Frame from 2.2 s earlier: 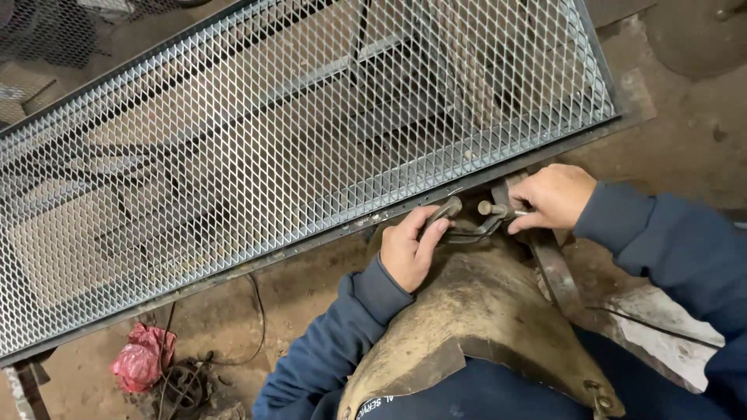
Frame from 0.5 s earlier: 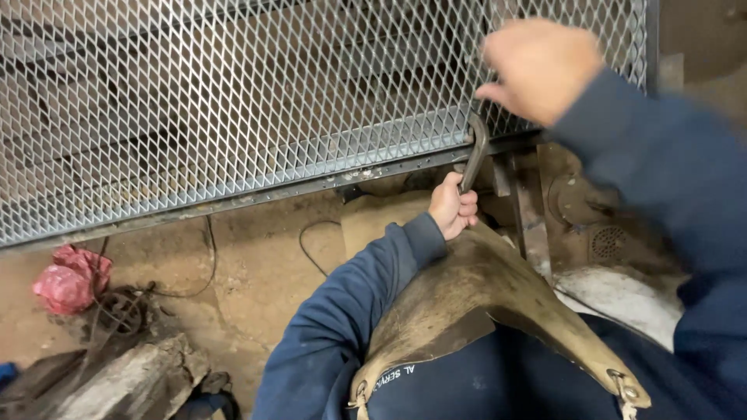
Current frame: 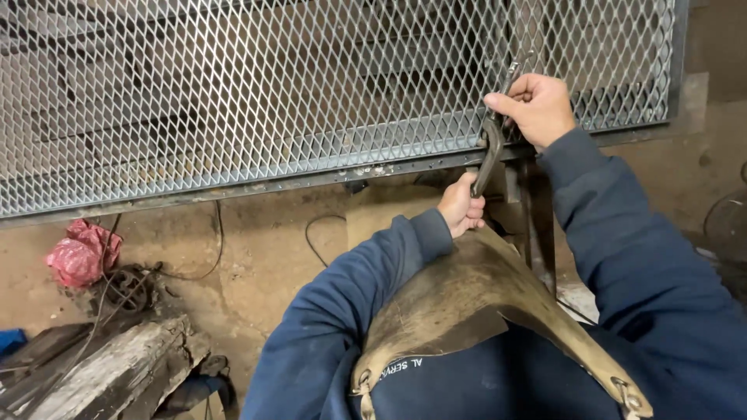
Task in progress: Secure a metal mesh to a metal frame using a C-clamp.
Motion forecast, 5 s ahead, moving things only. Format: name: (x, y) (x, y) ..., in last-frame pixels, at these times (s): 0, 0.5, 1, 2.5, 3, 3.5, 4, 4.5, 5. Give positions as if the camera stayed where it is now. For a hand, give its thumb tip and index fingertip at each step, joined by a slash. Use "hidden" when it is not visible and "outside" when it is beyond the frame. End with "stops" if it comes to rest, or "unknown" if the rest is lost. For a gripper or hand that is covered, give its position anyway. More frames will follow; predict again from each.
left hand: (475, 174)/(482, 188) (474, 175)/(477, 193) (473, 180)/(482, 193) (481, 171)/(474, 170) (497, 168)/(493, 152) (495, 168)/(494, 177) (497, 170)/(493, 160) (497, 168)/(487, 153) (497, 168)/(492, 161)
right hand: (491, 98)/(505, 104) (488, 100)/(487, 97) (497, 99)/(487, 96) (487, 125)/(486, 120) (491, 135)/(499, 123) (539, 149)/(546, 116) (509, 212)/(482, 158) (510, 197)/(494, 144) (525, 171)/(543, 112)

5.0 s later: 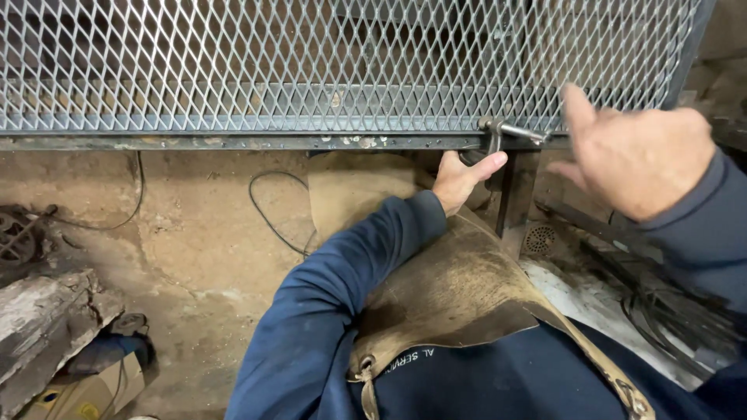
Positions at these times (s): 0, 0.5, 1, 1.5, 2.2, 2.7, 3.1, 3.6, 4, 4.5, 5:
small dark steel C-clamp: (495, 139) (495, 138) (494, 139) (492, 139) (493, 141) (510, 138) (526, 156) (535, 158) (517, 159) (492, 166) (538, 146)
left hand: (500, 157)/(490, 147) (501, 158)/(488, 143) (501, 158)/(493, 146) (499, 157)/(480, 154) (498, 162)/(490, 158) (492, 157)/(490, 153) (494, 178)/(496, 161) (481, 183)/(478, 168) (466, 182)/(476, 162) (466, 185)/(474, 174) (476, 193)/(484, 188)
right hand: (551, 173)/(586, 111) (559, 211)/(584, 183) (535, 226)/(507, 173) (533, 177)/(495, 162) (552, 122)/(527, 91) (531, 165)/(531, 140) (499, 156)/(496, 154) (516, 204)/(517, 150) (476, 167)/(511, 155) (481, 196)/(490, 182) (515, 156)/(511, 129)

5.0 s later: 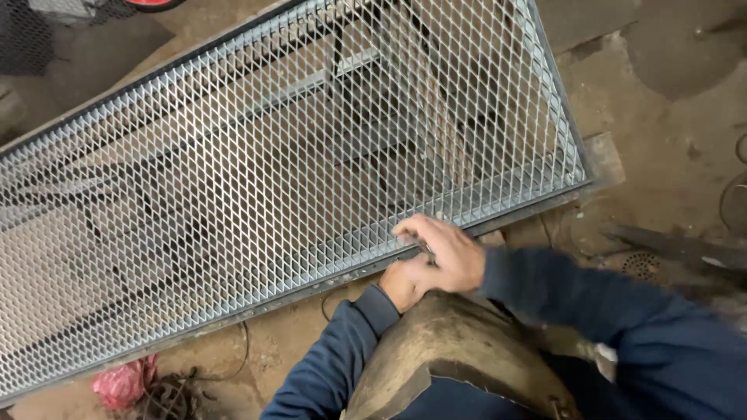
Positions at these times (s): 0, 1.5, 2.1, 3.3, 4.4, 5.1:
small dark steel C-clamp: (423, 249) (392, 277) hidden hidden hidden hidden
left hand: (435, 281)/(441, 275) (363, 317)/(357, 301) (238, 383)/(236, 372) outside outside outside
right hand: (407, 262)/(407, 239) (314, 315)/(302, 290) (240, 265)/(216, 211) outside outside outside

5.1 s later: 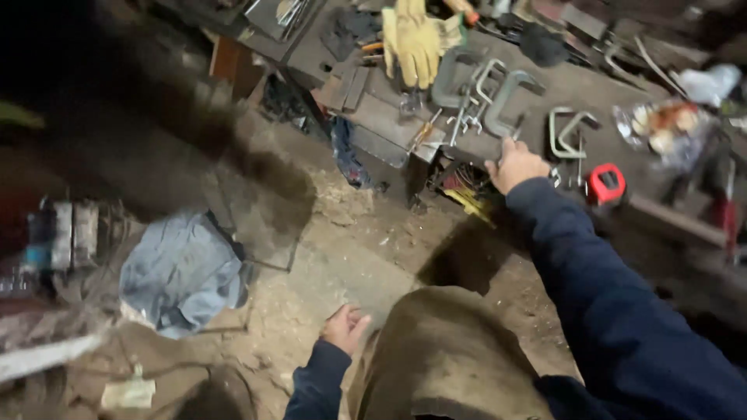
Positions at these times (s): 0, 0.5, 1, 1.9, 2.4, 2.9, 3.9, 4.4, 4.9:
dark gray C-clamp: (504, 103) (507, 90) (508, 110) outside outside outside outside outside outside
large light gray C-clamp: (448, 79) (448, 79) (448, 79) hidden hidden hidden outside outside outside
left hand: (367, 318)/(358, 306) (457, 242)/(446, 228) (452, 189)/(460, 186) outside outside outside outside outside outside
right hand: (488, 163)/(506, 143) (505, 135)/(519, 120) (512, 157)/(522, 137) (469, 88)/(481, 76) unknown

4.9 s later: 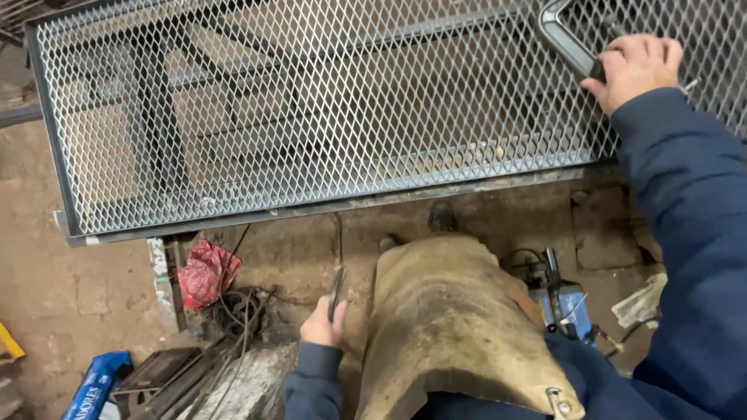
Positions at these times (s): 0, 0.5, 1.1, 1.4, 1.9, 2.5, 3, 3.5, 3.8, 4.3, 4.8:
dark gray C-clamp: (336, 294) (383, 282) (409, 272) (450, 257) (480, 257) (454, 277) (504, 217) (482, 197) (497, 197) (496, 196) (487, 192)
large light gray C-clamp: (578, 52) (578, 68) stops
left hand: (344, 303)/(335, 300) (358, 286)/(368, 261) (350, 245)/(376, 225) (395, 236)/(413, 214) (422, 239)/(438, 217) (410, 262)/(428, 243) (461, 227)/(478, 239) (456, 211)/(468, 218) (461, 203)/(468, 205) (466, 199)/(477, 205) (468, 200)/(481, 199)
right hand: (590, 85)/(612, 70) (458, 273)/(447, 263) (608, 278)/(515, 252) (665, 231)/(557, 240) (691, 213)/(584, 229) (546, 263)/(534, 258) (535, 141)/(545, 129) (508, 149)/(501, 132) (566, 218)/(564, 182) (545, 241)/(525, 180) (559, 226)/(507, 165)

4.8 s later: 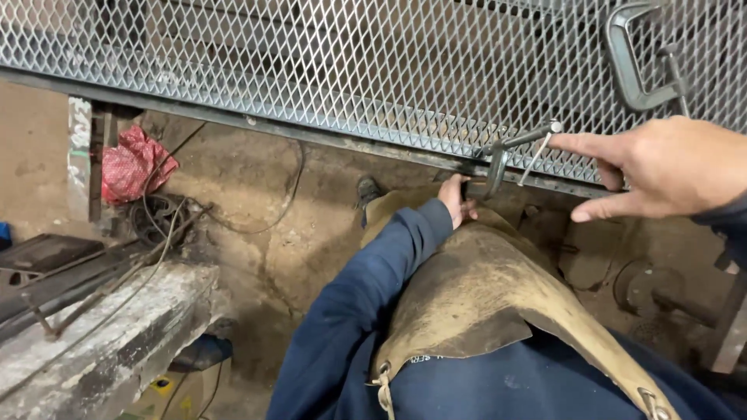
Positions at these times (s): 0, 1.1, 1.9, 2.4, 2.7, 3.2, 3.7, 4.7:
dark gray C-clamp: (496, 173) (504, 179) (510, 179) (510, 181) (509, 182) (487, 185) (482, 183) (481, 174)
left hand: (462, 176)/(474, 179) (465, 175)/(479, 179) (467, 176)/(481, 184) (466, 177)/(482, 183) (466, 178)/(479, 184) (455, 179)/(470, 181) (449, 179)/(462, 183) (448, 175)/(458, 182)
right hand: (583, 227)/(547, 149) (595, 186)/(559, 121) (575, 213)/(547, 142) (590, 199)/(586, 123) (578, 228)/(557, 160) (552, 218)/(540, 148) (559, 218)/(575, 167) (564, 178)/(540, 134)

